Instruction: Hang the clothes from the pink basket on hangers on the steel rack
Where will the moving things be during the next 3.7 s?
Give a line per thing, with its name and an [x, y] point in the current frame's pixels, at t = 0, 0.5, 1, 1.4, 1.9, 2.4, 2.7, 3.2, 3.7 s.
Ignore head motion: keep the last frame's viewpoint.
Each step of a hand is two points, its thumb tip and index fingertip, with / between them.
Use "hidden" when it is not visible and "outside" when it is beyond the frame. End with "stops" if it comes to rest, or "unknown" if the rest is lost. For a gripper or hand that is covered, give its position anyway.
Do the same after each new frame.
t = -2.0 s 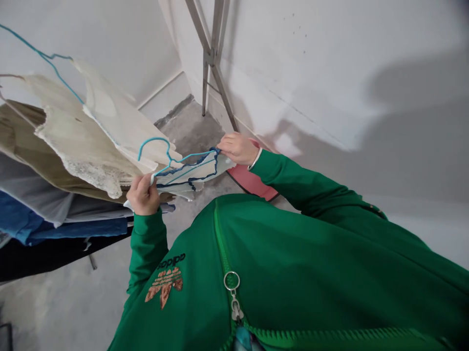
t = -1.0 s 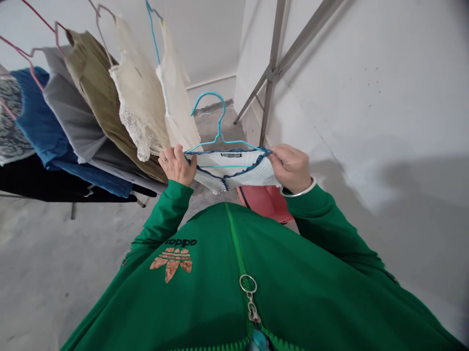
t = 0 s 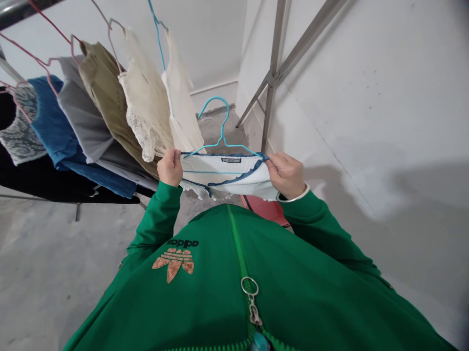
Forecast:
white top with navy trim: [227, 176] [227, 178] [230, 179] [230, 179] [230, 182] [229, 169] [221, 170] [274, 165] [243, 81]
turquoise wire hanger: [222, 143] [225, 143] [220, 152] [221, 152] [222, 154] [222, 140] [220, 144] [275, 91] outside
left hand: [177, 150]/[179, 155] [185, 160]/[184, 160] [189, 161]/[186, 166] [193, 161]/[194, 160] [196, 163]/[192, 153] [186, 157]/[187, 158] [182, 157]/[183, 159] [195, 167]/[197, 162] [202, 185]/[205, 186]
right hand: [267, 161]/[262, 163] [269, 163]/[265, 166] [267, 167]/[263, 168] [267, 168]/[262, 169] [269, 167]/[263, 168] [277, 155]/[273, 152] [277, 162]/[270, 160] [341, 123]/[327, 133] [269, 31]/[267, 58]

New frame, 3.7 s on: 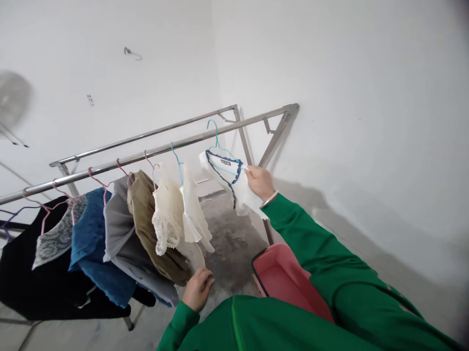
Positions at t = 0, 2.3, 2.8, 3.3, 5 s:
white top with navy trim: [234, 183] [227, 201] [227, 201] [214, 196] hidden
turquoise wire hanger: [218, 146] [220, 154] [220, 154] [214, 154] [218, 168]
grey shirt: [123, 234] [128, 234] [131, 227] [162, 220] [162, 220]
pink wire hanger: [106, 188] [120, 188] [119, 180] [140, 174] hidden
blue denim garment: [94, 249] [127, 260] [136, 262] [158, 225] [158, 225]
light pink wire hanger: [73, 205] [119, 191] [118, 185] [139, 178] hidden
black-and-white patterned top: [57, 237] [127, 222] [120, 222] [145, 215] [145, 215]
black garment: [44, 283] [123, 259] [125, 262] [156, 242] [156, 242]
purple wire hanger: [11, 219] [100, 184] [113, 186] [136, 178] hidden
left hand: [212, 278]/[215, 280] [134, 195]/[122, 176] [130, 195]/[124, 181] [148, 194]/[136, 178] [217, 205]/[217, 198]
right hand: [243, 169]/[246, 178] [214, 284]/[218, 288] [233, 225]/[233, 226] [203, 191]/[211, 172] unknown

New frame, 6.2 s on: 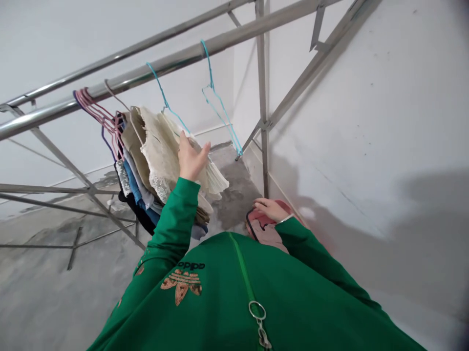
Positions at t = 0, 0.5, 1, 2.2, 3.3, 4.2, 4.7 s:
plain cream top: [205, 171] [198, 164] [307, 226] hidden hidden hidden hidden
turquoise wire hanger: [169, 107] [174, 115] stops
cream lace top: [161, 156] [161, 156] [161, 156] [170, 165] [166, 171] [174, 172] [179, 161]
beige wire hanger: [132, 115] [132, 115] [132, 115] [137, 121] [135, 130] [142, 134] [141, 124]
left hand: [208, 145]/[190, 133] [215, 183]/[216, 189] [206, 199]/[208, 193] [164, 156]/[159, 154] [161, 192]/[162, 189] [171, 188]/[169, 180] [200, 185]/[203, 183]
right hand: [252, 204]/[251, 205] [209, 199]/[212, 168] [338, 177]/[334, 198] [217, 222]/[214, 220] [170, 179]/[155, 167] [155, 166]/[139, 162] [186, 190]/[187, 181]

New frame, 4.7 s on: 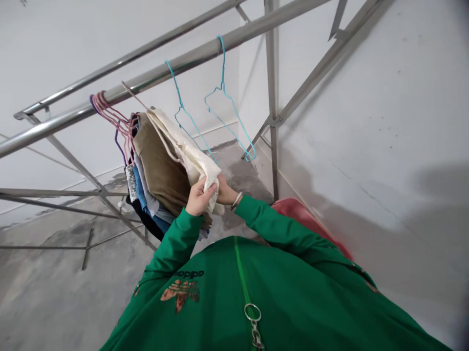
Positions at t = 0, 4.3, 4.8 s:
cream lace top: [192, 161] [299, 228] [299, 228]
beige wire hanger: [155, 125] [273, 74] [273, 74]
olive khaki garment: [161, 171] [176, 174] [178, 183]
pink wire hanger: hidden [127, 123] [141, 119]
left hand: [216, 185]/[217, 182] [150, 149]/[139, 138] [158, 149]/[155, 136]

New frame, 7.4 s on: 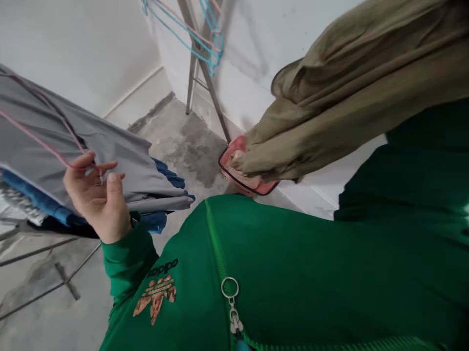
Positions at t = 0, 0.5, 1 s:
olive khaki garment: hidden [282, 121] [210, 189]
pink wire hanger: [48, 144] [13, 136] outside
blue denim garment: [44, 203] [44, 203] [90, 234]
left hand: [118, 174]/[91, 160] [115, 178]/[85, 163] [32, 206]/outside

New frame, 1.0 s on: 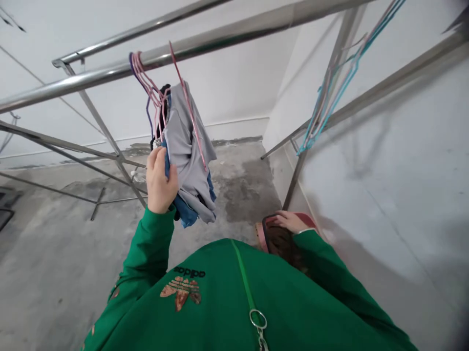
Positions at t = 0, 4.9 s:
pink wire hanger: [188, 107] [291, 100]
pink wire hanger: [161, 100] [287, 99]
blue denim garment: [180, 200] [223, 149]
left hand: [176, 166]/[169, 147] [311, 31]/[304, 44]

